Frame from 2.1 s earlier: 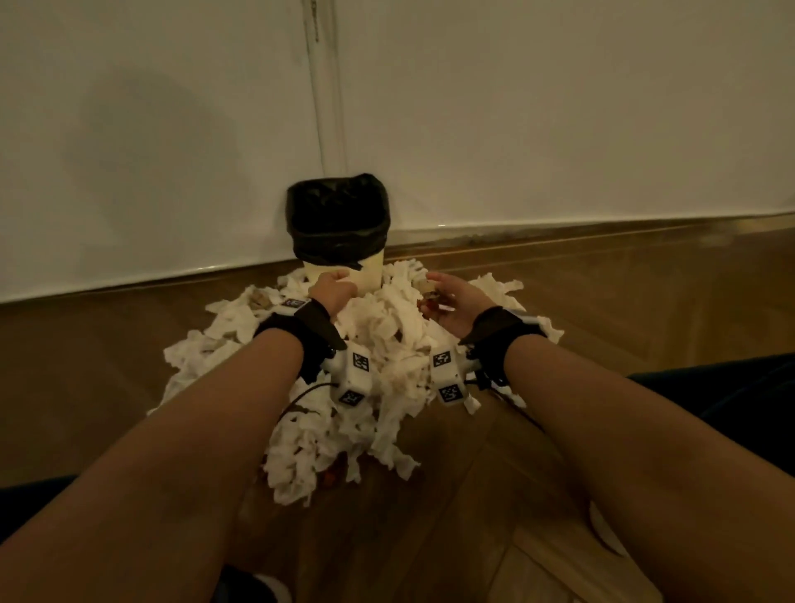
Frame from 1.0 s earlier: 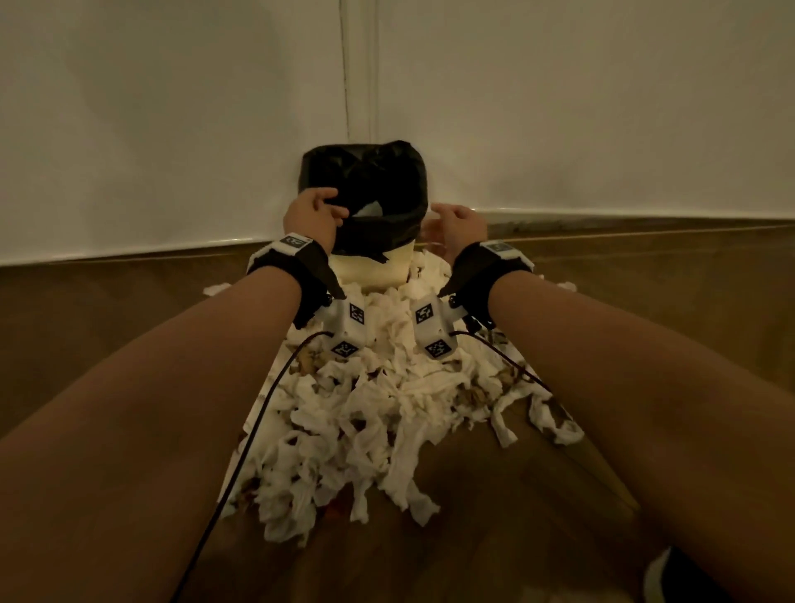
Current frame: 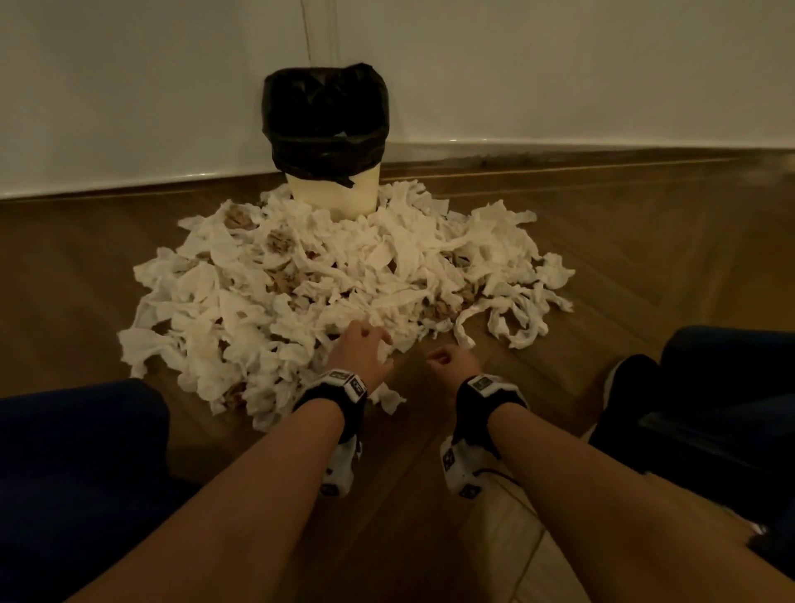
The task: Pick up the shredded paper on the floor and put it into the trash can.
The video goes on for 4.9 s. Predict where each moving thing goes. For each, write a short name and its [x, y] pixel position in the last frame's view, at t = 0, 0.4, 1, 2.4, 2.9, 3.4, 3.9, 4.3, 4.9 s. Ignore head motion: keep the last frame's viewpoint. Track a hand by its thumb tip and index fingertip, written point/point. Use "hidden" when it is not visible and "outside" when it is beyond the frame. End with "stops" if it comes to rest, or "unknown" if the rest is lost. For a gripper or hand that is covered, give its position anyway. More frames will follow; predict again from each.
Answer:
small white paper wad: hidden hidden hidden [348, 312] [336, 282] [297, 148] [287, 82] [322, 128] hidden
torn white paper strip: [379, 379] [383, 391] [395, 364] [448, 332] [441, 287] [403, 182] [361, 98] [349, 122] hidden
left hand: [390, 359]/[386, 342] [367, 365]/[389, 339] [365, 365]/[377, 346] [342, 317]/[359, 312] [328, 246]/[345, 262] [278, 135]/[276, 118] [287, 84]/[280, 77] [314, 118]/[315, 115] [338, 234]/[357, 237]
right hand: [428, 360]/[427, 361] [378, 392]/[397, 386] [408, 361]/[404, 368] [453, 360]/[457, 340] [444, 304]/[435, 296] [423, 162]/[407, 156] [357, 88]/[369, 91] [357, 124]/[358, 107] [424, 258]/[411, 268]

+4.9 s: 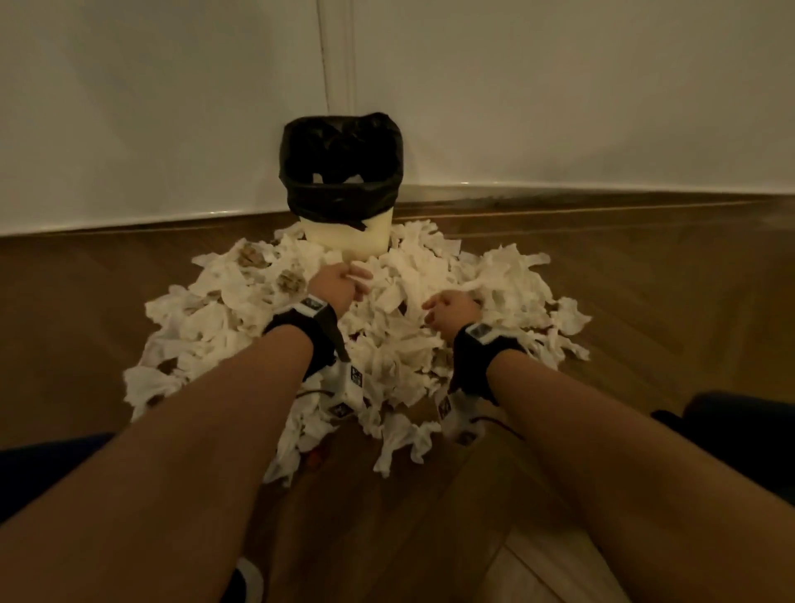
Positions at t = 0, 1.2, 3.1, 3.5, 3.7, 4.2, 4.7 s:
crumpled white paper wad: hidden [352, 392] [331, 149] hidden hidden hidden hidden
long white paper strip: [475, 370] [475, 370] [475, 370] [475, 370] [474, 365] [473, 355] [472, 345]
left hand: [349, 277]/[368, 280] [378, 424]/[367, 404] [321, 139]/[300, 131] [316, 185]/[329, 188] [361, 288]/[370, 292] [395, 438]/[396, 420] [392, 427]/[396, 418]
right hand: [435, 303]/[421, 313] [396, 441]/[396, 426] unknown

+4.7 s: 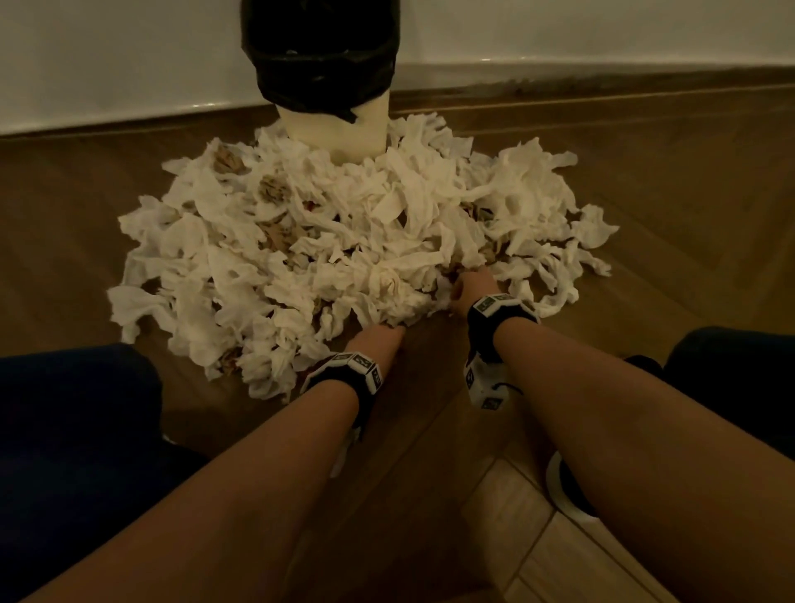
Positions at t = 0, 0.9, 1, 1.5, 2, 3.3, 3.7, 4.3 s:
tiny white paper scrap: hidden hidden hidden [327, 89] outside hidden hidden hidden
long white paper strip: [478, 262] [472, 280] [471, 264] [442, 61] outside hidden hidden hidden
left hand: [390, 349]/[394, 340] [362, 312]/[375, 280] [358, 307]/[371, 267] [323, 99]/[323, 87] outside [366, 290]/[367, 280] [371, 324]/[337, 300] [367, 325]/[350, 307]
right hand: [452, 296]/[457, 293] [481, 249]/[471, 270] [481, 235]/[463, 244] [461, 33]/[456, 42] outside [447, 293]/[439, 296] [427, 312]/[449, 306] [425, 324]/[442, 315]

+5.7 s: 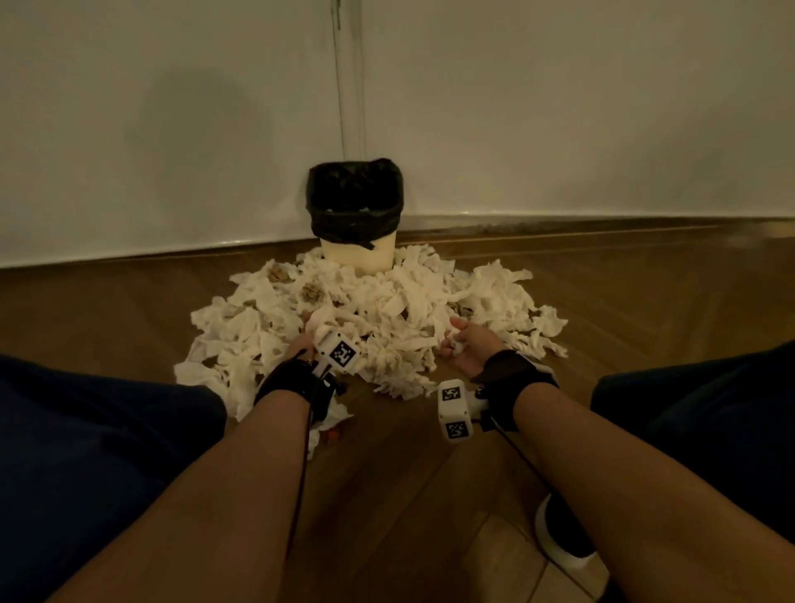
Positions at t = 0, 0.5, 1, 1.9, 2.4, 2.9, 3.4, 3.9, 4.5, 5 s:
bunch of white paper shreds: hidden [325, 310] [325, 307] [346, 188] [339, 181] [337, 207] stops
small white paper wad: [451, 333] [437, 327] [418, 309] [391, 161] [381, 168] hidden hidden hidden hidden hidden
crumpled white paper shreds: hidden hidden hidden hidden hidden hidden hidden [337, 338] [345, 358] [347, 343]
crumpled white paper shreds: hidden hidden hidden hidden hidden hidden hidden [447, 328] [428, 346] [443, 363]
right hand: [458, 348]/[453, 323] [441, 332]/[435, 319] [426, 311]/[419, 298] [392, 167]/[391, 163] [388, 183]/[384, 180] [399, 208]/[390, 206] [426, 324]/[426, 328] [447, 348]/[448, 343] [424, 357]/[418, 352] [449, 346]/[434, 358]

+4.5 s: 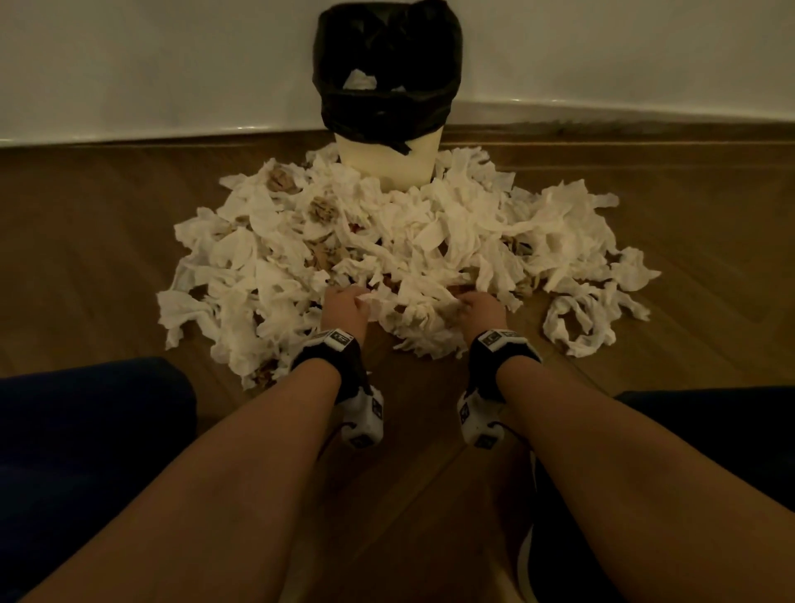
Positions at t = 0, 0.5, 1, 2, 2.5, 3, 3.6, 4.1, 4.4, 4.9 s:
crumpled white paper shreds: [363, 296] [366, 278] [372, 307] [366, 153] [365, 50] [369, 78] stops
crumpled white paper shreds: [470, 293] [487, 319] [488, 309] [505, 137] [449, 12] [403, 67] hidden hidden hidden hidden
torn white paper clump: hidden hidden hidden hidden hidden hidden hidden [411, 336] [394, 327] [397, 327]
torn white paper clump: hidden hidden hidden hidden hidden hidden hidden [448, 345] [439, 334] [460, 333]
left hand: [357, 296]/[363, 287] [349, 295]/[363, 297] [372, 294]/[365, 289] [353, 143]/[362, 130] [359, 45]/[366, 52] [355, 70]/[366, 78] [379, 297]/[393, 296] [421, 358]/[415, 336] [404, 356]/[403, 356] [392, 334]/[399, 326]
right hand: [462, 306]/[455, 297] [497, 296]/[475, 307] [482, 314]/[485, 305] [525, 103]/[510, 131] [437, 30]/[444, 46] [480, 95]/[476, 92] [491, 290]/[483, 290] [443, 351]/[465, 343] [430, 354]/[445, 342] [467, 356]/[456, 344]

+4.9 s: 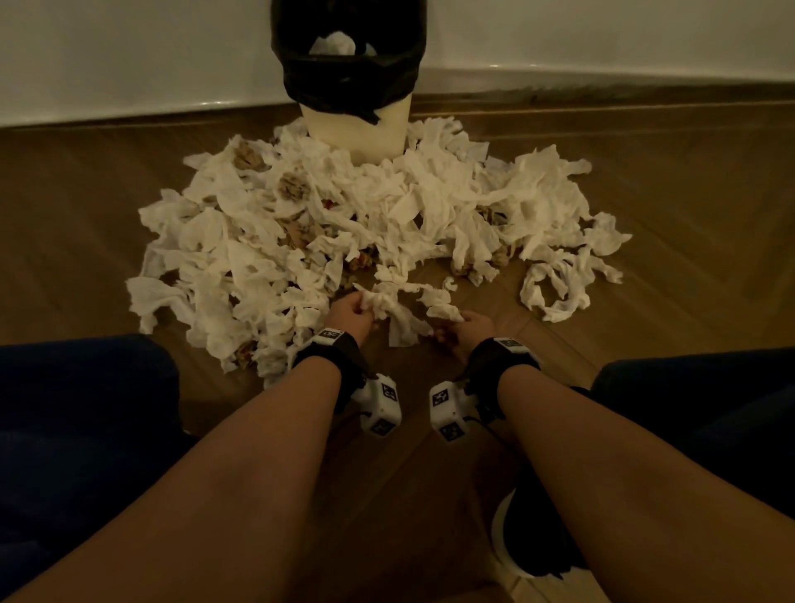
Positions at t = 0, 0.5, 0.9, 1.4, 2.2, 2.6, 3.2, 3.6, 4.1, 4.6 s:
torn white paper clump: [376, 302] [369, 307] [359, 303] [360, 311] [358, 267] [340, 169] outside outside hidden hidden
torn white paper clump: [440, 305] [454, 326] [448, 319] [464, 333] [465, 259] [467, 189] outside [381, 0] hidden hidden
left hand: [372, 309]/[378, 301] [367, 321]/[366, 315] [367, 297]/[370, 305] [366, 286]/[381, 299] [348, 237]/[372, 248] [309, 172]/[308, 152] outside [338, 33]/[332, 9] [347, 75]/[347, 33] [367, 254]/[373, 256]
right hand: [447, 327]/[436, 317] [447, 299]/[443, 314] [448, 330]/[438, 323] [463, 300]/[452, 322] [472, 261]/[464, 276] [474, 195]/[463, 173] outside [391, 57]/outside [441, 102]/[433, 62] [460, 261]/[460, 244]

